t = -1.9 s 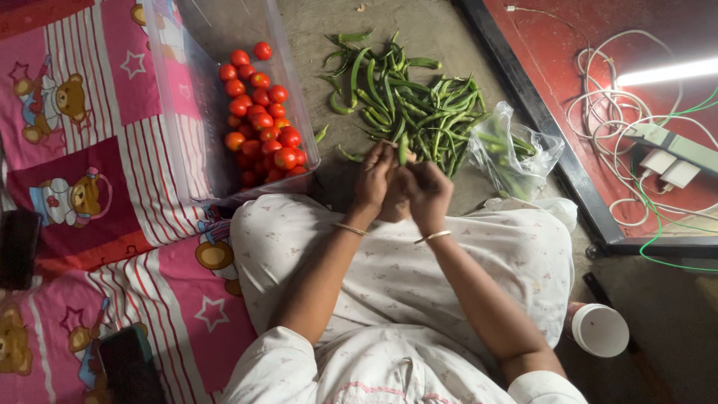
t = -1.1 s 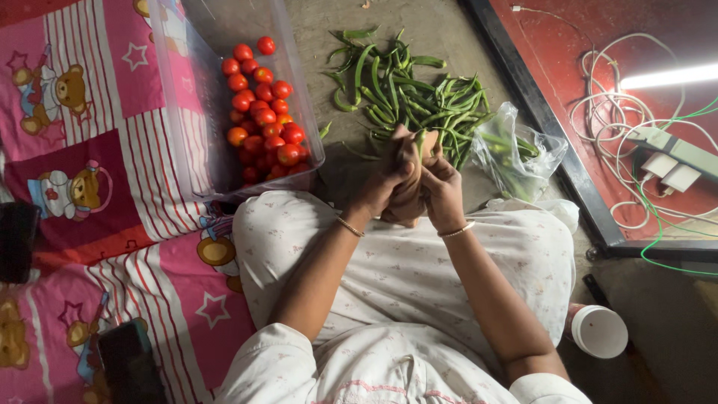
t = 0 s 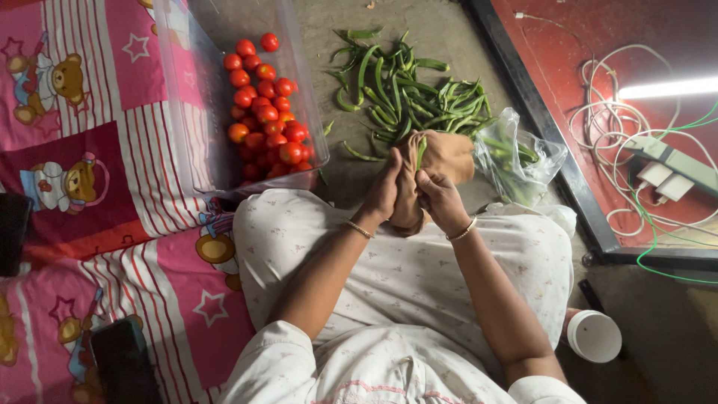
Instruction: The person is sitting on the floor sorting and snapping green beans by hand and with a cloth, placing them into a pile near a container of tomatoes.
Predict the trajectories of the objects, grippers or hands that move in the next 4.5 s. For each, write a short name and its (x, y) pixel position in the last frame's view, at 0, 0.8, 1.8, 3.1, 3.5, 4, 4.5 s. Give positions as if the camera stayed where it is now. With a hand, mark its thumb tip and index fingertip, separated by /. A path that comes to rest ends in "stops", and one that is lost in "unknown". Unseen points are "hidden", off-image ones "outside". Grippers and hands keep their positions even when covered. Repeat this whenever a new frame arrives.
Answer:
brown cloth: (432, 168) (404, 180) (421, 211) (401, 190) (382, 182) (388, 215) (393, 205)
clear plastic bag of beans: (518, 159) (518, 159) (518, 159) (518, 159) (518, 159) (503, 160) (513, 166)
green bean: (421, 154) (394, 159) (435, 170) (411, 162) hidden hidden hidden
left hand: (394, 153)/(414, 147) (380, 148)/(389, 146) (422, 164)/(424, 161) (376, 150)/(381, 142) (343, 135)/(351, 130) (377, 209)/(369, 187) (382, 191)/(379, 191)
right hand: (423, 175)/(418, 184) (400, 188)/(400, 190) (446, 159)/(448, 161) (411, 186)/(416, 177) (459, 167)/(453, 161) (519, 173)/(524, 169) (559, 159)/(570, 152)

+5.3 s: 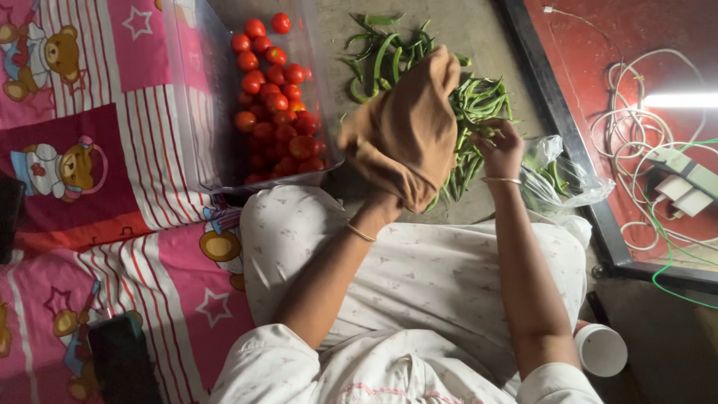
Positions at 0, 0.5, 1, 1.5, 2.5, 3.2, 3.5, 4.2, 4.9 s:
brown cloth: (406, 130) (404, 162) (421, 192) (410, 181) (417, 169) (414, 156) (420, 190) (402, 161) (408, 166)
green bean: hidden (437, 173) (424, 162) (413, 151) (387, 152) (392, 143) (431, 142) (411, 173) (418, 162)
left hand: (410, 166)/(418, 176) (403, 151)/(406, 167) (443, 177)/(426, 185) (422, 157)/(423, 156) (368, 143)/(392, 152) (372, 134)/(387, 135) (412, 163)/(414, 141) (381, 136)/(388, 120) (402, 151)/(409, 136)
right hand: (474, 137)/(485, 125) (463, 157)/(466, 149) (473, 147)/(467, 151) (427, 169)/(425, 158) (403, 186)/(402, 170) (403, 188)/(406, 164) (431, 174)/(442, 152) (417, 190)/(418, 183) (424, 180)/(425, 162)

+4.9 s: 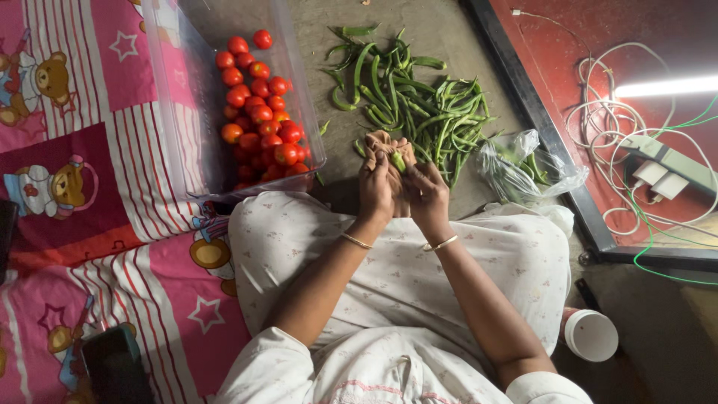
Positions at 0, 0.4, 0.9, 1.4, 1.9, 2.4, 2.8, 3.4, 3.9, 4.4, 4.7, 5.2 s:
brown cloth: (389, 166) (385, 157) (391, 168) (398, 175) (393, 165) (409, 177) (388, 176) (377, 176) (384, 225) (391, 221) (392, 205) (391, 170)
green bean: (398, 162) (417, 154) (392, 153) (402, 151) (402, 154) (427, 146) (392, 165) (535, 159) hidden hidden hidden hidden
left hand: (382, 152)/(388, 137) (375, 145)/(377, 139) (379, 151)/(387, 137) (386, 157)/(393, 146) (384, 150)/(393, 139) (411, 158)/(411, 144) (374, 149)/(382, 144) (374, 140)/(374, 136) (387, 215)/(403, 214) (401, 214)/(403, 213) (403, 180)/(394, 186) (390, 146)/(398, 140)
right hand: (405, 178)/(404, 160) (421, 172)/(423, 159) (403, 177)/(401, 166) (409, 172)/(413, 164) (413, 177)/(415, 169) (424, 161)/(435, 142) (396, 185)/(399, 175) (526, 157)/(532, 158) (417, 143)/(408, 137) (372, 131)/(364, 124) (398, 130)/(401, 119) (451, 143)/(448, 126)

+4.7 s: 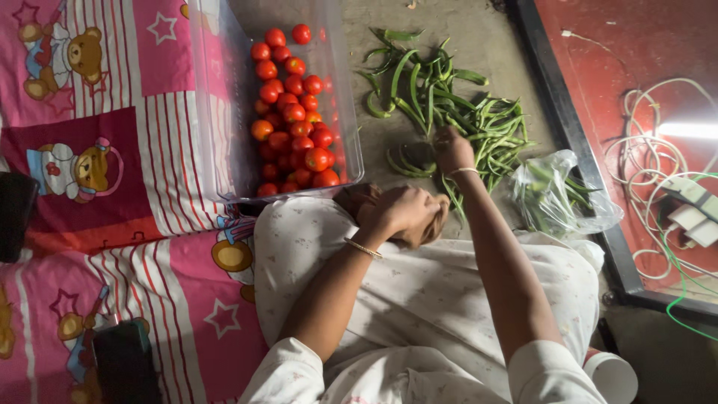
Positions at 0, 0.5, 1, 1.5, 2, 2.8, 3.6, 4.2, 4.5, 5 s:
brown cloth: (424, 224) (428, 189) (421, 199) (423, 197) (429, 200) (418, 228) (401, 217) (420, 224) (446, 229) (438, 234)
green bean: hidden hidden hidden hidden hidden (459, 200) (474, 203) (462, 198) (461, 200) (458, 204)
left hand: (440, 201)/(427, 204) (431, 164)/(438, 158) (417, 161)/(423, 172) (421, 163)/(427, 166) (426, 168)/(431, 182) (445, 194)/(453, 198) (456, 213)/(451, 208) (463, 213)/(463, 201) (466, 202)/(451, 213) (451, 193)/(438, 207)
right hand: (434, 143)/(439, 133) (491, 165)/(490, 147) (496, 220)/(499, 217) (504, 196)/(506, 193) (463, 193)/(463, 183) (461, 204)/(464, 196) (491, 180)/(491, 188) (463, 197)/(465, 196) (471, 191)/(475, 200) (452, 215)/(454, 204)

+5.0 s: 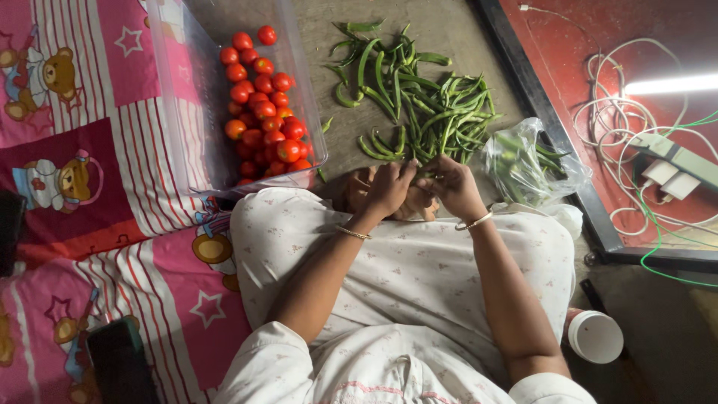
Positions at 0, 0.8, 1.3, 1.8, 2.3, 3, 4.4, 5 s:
brown cloth: (411, 203) (410, 183) (423, 202) (415, 207) (422, 202) (408, 169) (416, 196) (427, 175)
green bean: (425, 171) hidden hidden hidden hidden hidden (439, 154) (499, 156)
left hand: (417, 161)/(409, 178) (410, 162)/(421, 165) (427, 182)/(423, 184) (418, 179)/(409, 187) (426, 179)/(423, 176) (414, 160)/(413, 149) (425, 159)/(428, 160) (433, 184)/(427, 174)
right hand: (418, 180)/(421, 170) (426, 168)/(430, 161) (430, 170)/(431, 173) (489, 133)/(485, 139) (440, 155)/(442, 162) (422, 168)/(421, 156) (432, 163)/(433, 153) (439, 161)/(436, 166)

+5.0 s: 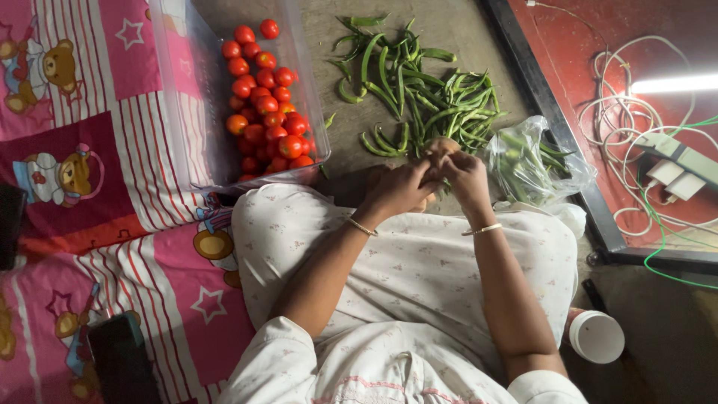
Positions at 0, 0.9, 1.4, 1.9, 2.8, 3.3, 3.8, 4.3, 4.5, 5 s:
brown cloth: (431, 171) (415, 187) (414, 203) (398, 194) (409, 170) (416, 200) (421, 190) (429, 184) (417, 188) (426, 200)
green bean: (504, 153) (584, 155) (512, 135) hidden hidden hidden hidden hidden hidden hidden
green bean: hidden hidden hidden hidden (427, 175) (440, 185) (447, 178) (453, 171) (456, 168) (462, 161)
left hand: (437, 181)/(431, 170) (424, 180)/(412, 182) (430, 206)/(423, 207) (418, 205)/(415, 201) (409, 161)/(412, 146) (417, 179)/(425, 182) (432, 181)/(429, 179) (431, 183)/(429, 172) (426, 178)/(427, 173) (436, 194)/(431, 199)
right hand: (444, 157)/(440, 162) (603, 154)/(603, 164) (516, 141)/(515, 129) (393, 118)/(393, 98) (446, 150)/(449, 162) (433, 158)/(440, 164) (453, 145)/(451, 153) (451, 155)/(455, 160) (435, 156)/(436, 161) (485, 139)/(480, 139)

